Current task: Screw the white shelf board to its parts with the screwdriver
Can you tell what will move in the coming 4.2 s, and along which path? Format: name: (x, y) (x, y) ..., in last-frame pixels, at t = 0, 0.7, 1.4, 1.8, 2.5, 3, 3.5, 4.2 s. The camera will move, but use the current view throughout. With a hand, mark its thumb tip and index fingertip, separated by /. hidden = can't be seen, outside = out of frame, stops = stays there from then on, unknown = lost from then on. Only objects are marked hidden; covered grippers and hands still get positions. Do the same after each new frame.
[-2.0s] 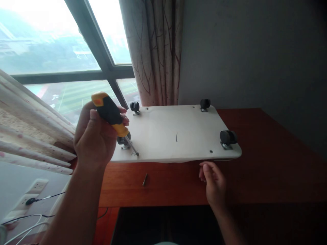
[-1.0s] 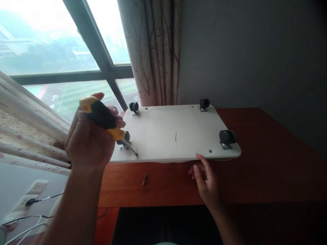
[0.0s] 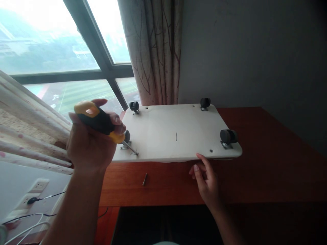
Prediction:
yellow and black screwdriver: (103, 124) (98, 128) (107, 123) (110, 123) (109, 121) (108, 123) (107, 123) (111, 123)
left hand: (65, 105)/(105, 104) (57, 118)/(97, 113) (78, 111)/(102, 109) (74, 107)/(110, 105) (87, 107)/(100, 103) (87, 108)/(101, 106) (83, 111)/(98, 107) (80, 109)/(109, 105)

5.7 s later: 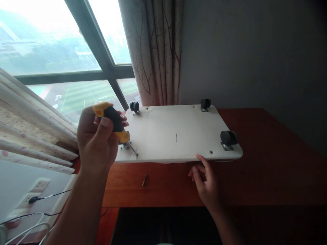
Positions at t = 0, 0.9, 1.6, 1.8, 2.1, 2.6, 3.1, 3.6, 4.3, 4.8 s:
yellow and black screwdriver: (115, 124) (106, 126) (114, 122) (110, 122) (107, 120) (108, 125) (109, 123) (93, 108) (98, 88) (113, 80)
long metal screw: (145, 180) (145, 180) (145, 180) (145, 180) (145, 180) (145, 180) (145, 180) hidden hidden (148, 107)
left hand: (107, 117)/(107, 110) (80, 118)/(104, 106) (95, 110)/(114, 103) (82, 108)/(110, 101) (75, 107)/(102, 99) (83, 116)/(106, 105) (85, 112)/(102, 106) (77, 92)/(92, 85) (95, 80)/(94, 72) (122, 77)/(109, 66)
right hand: (194, 170)/(196, 156) (194, 170)/(196, 156) (195, 171)/(197, 156) (189, 175)/(191, 157) (180, 176)/(181, 157) (181, 177)/(181, 158) (176, 180)/(172, 166) (141, 190)/(143, 193) (134, 168)/(124, 170) (151, 104)/(147, 104)

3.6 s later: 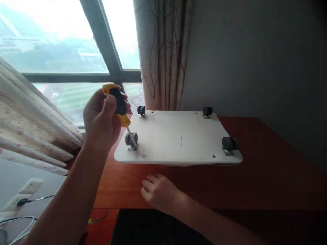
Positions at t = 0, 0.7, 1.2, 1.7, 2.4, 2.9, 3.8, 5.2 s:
yellow and black screwdriver: (120, 110) (121, 93) (131, 86) (130, 86) (143, 86) (147, 86) (145, 85) (148, 86)
left hand: (112, 95)/(120, 90) (122, 86)/(120, 78) (140, 84)/(129, 74) (137, 84)/(128, 75) (150, 81)/(140, 75) (153, 83)/(143, 76) (150, 79)/(143, 75) (152, 81)/(147, 76)
right hand: (147, 191)/(148, 194) (146, 167)/(137, 168) (157, 108)/(154, 108) (156, 111)/(151, 110) (186, 172)/(182, 158) (187, 175)/(187, 159) stops

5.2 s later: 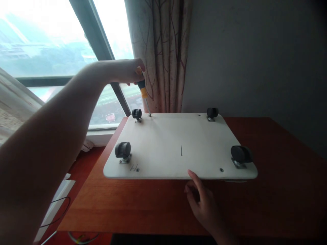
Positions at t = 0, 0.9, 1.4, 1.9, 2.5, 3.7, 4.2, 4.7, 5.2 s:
left hand: (147, 80)/(141, 75) (140, 88)/(141, 80) (143, 88)/(147, 79) unknown

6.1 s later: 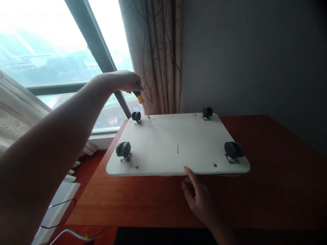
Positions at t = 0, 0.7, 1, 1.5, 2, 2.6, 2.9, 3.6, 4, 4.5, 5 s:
yellow and black screwdriver: (138, 96) (139, 97) (137, 97) (138, 96) (138, 96) (138, 96) (137, 97) (143, 96) (140, 96) (143, 96) (151, 107)
left hand: (143, 91)/(139, 90) (144, 95)/(147, 86) (141, 89)/(140, 88) (145, 89)/(135, 92) unknown

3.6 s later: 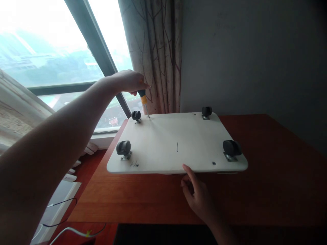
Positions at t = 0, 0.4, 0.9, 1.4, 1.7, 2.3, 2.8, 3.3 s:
yellow and black screwdriver: (143, 95) (139, 95) (142, 96) (148, 106) (208, 184) (233, 196) (252, 178) (249, 177)
left hand: (149, 88)/(141, 90) (142, 87)/(138, 89) (142, 83)/(135, 86) (140, 101)/(140, 96) (198, 202)/(199, 181) (237, 229)/(240, 209) (178, 201)/(185, 187) (137, 189)/(141, 180)
right hand: (185, 185)/(183, 166) (184, 185)/(183, 166) (184, 185)/(183, 166) (187, 188)/(185, 169) (216, 196)/(208, 181) (248, 202)/(243, 190) (252, 177)/(254, 171) (241, 173)/(240, 168)

